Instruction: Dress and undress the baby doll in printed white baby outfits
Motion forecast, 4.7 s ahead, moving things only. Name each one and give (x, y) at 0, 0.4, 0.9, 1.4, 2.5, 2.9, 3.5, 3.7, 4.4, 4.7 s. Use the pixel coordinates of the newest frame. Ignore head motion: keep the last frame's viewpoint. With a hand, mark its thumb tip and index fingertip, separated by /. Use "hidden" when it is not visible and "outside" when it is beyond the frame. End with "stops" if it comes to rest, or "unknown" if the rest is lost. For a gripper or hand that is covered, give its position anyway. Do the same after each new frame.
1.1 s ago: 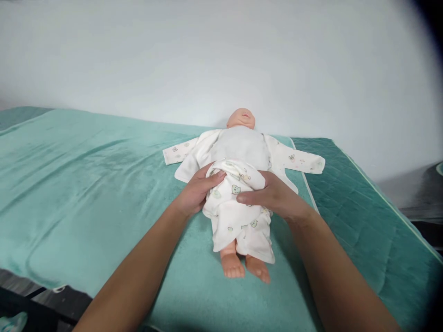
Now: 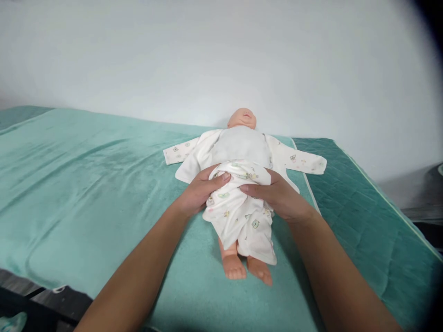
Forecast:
white printed baby pants: (240, 210) (240, 210) (245, 215) (249, 261) (244, 258) (239, 242) (238, 219) (239, 217) (242, 228) (243, 235)
left hand: (233, 176)/(239, 167) (232, 176)/(239, 169) (236, 199)/(239, 184) (261, 303)/(253, 261) (225, 279)/(231, 251) (208, 240)/(209, 233) (209, 191)/(212, 181) (211, 193)/(213, 181) (216, 193)/(217, 189) (221, 202)/(222, 200)
right hand: (241, 188)/(233, 171) (241, 188)/(233, 171) (243, 196)/(236, 184) (243, 220)/(238, 212) (241, 232)/(241, 228) (241, 237)/(236, 224) (242, 211)/(240, 208) (241, 199)/(244, 200) (250, 195)/(248, 195) (255, 218)/(250, 212)

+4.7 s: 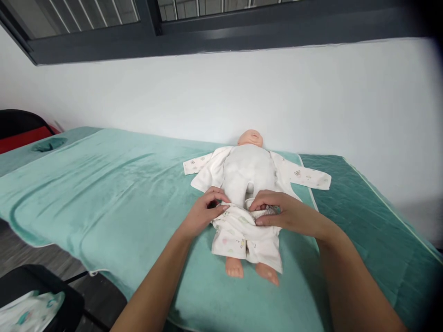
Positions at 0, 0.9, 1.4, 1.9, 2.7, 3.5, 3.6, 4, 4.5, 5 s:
white printed baby pants: (246, 234) (243, 214) (245, 212) (249, 213) (247, 211) (243, 210) (243, 210) (244, 212) (244, 217) (246, 214)
left hand: (228, 206)/(230, 205) (230, 165)/(227, 166) (225, 166)/(223, 168) (223, 165)/(221, 168) (243, 164)/(244, 161) (234, 156)/(229, 159) (234, 156)/(229, 159) (238, 162)/(237, 163) (253, 186)/(249, 179) (238, 167)/(240, 164)
right hand: (256, 220)/(253, 215) (263, 193)/(262, 195) (270, 178)/(268, 178) (272, 165)/(273, 166) (275, 168)/(275, 170) (267, 174)/(269, 179) (267, 177)/(269, 179) (268, 181)/(268, 180) (267, 183)/(274, 186) (275, 172)/(282, 174)

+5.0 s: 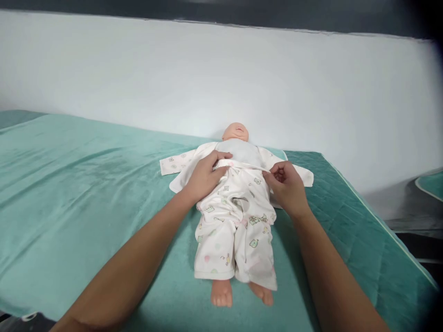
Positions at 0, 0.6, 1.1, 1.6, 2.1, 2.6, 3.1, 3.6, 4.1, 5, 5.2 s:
left hand: (226, 167)/(228, 165) (226, 180)/(220, 178) (215, 154)/(208, 160) (209, 175)/(214, 170) (205, 180)/(211, 171) (207, 174)/(208, 170) (208, 171)/(211, 170) (217, 174)/(219, 170) (217, 169)/(219, 164) (220, 174)/(222, 164) (217, 177)/(222, 167)
right hand: (267, 172)/(274, 174) (263, 183)/(261, 183) (266, 172)/(269, 178) (260, 186)/(262, 185) (258, 187)/(259, 184) unknown

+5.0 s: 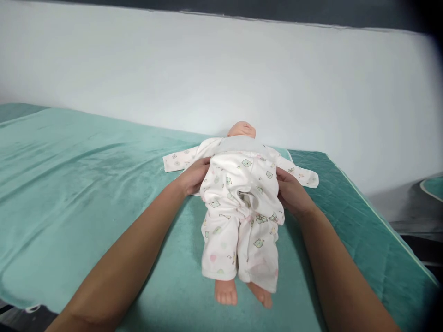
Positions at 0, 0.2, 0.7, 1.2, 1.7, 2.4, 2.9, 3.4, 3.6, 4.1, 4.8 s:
white printed baby pants: (242, 216) (242, 218) (241, 218) (242, 219) (243, 217) (245, 217) (243, 220) (243, 221) (243, 221) (244, 226) (238, 225)
left hand: (223, 171)/(226, 162) (221, 174)/(226, 164) (225, 183)/(227, 168) (225, 179)/(227, 173) (228, 176)/(230, 168) (225, 170)/(230, 163) (226, 172)/(227, 162) (227, 170)/(229, 164) (227, 173)/(229, 167) (222, 167)/(224, 162) (216, 158)/(217, 156)
right hand: (264, 179)/(260, 166) (262, 182)/(259, 170) (261, 187)/(257, 179) (262, 185)/(260, 180) (259, 186)/(258, 175) (260, 175)/(258, 167) (261, 178)/(261, 165) (262, 178)/(261, 167) (264, 179)/(261, 166) (262, 177)/(260, 167) (268, 173)/(268, 171)

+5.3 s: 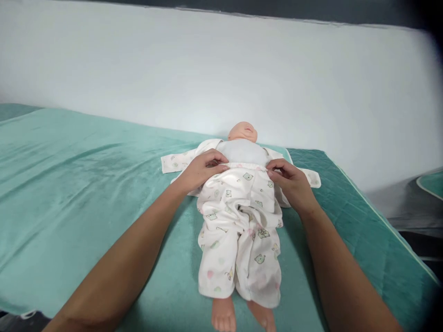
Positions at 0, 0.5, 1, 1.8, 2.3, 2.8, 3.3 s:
white printed baby pants: (239, 229) (239, 228) (239, 223) (240, 219) (240, 220) (241, 218) (239, 214)
left hand: (228, 166)/(229, 166) (229, 163)/(225, 165) (233, 148)/(228, 151) (227, 147)/(228, 145) (226, 146)/(225, 148) (224, 139)/(223, 142) (225, 148)/(233, 144)
right hand: (268, 172)/(267, 170) (264, 170)/(263, 172) (260, 163)/(261, 165) (251, 144)/(255, 147) (255, 147)/(257, 152) (258, 147)/(262, 151) (259, 148)/(253, 148)

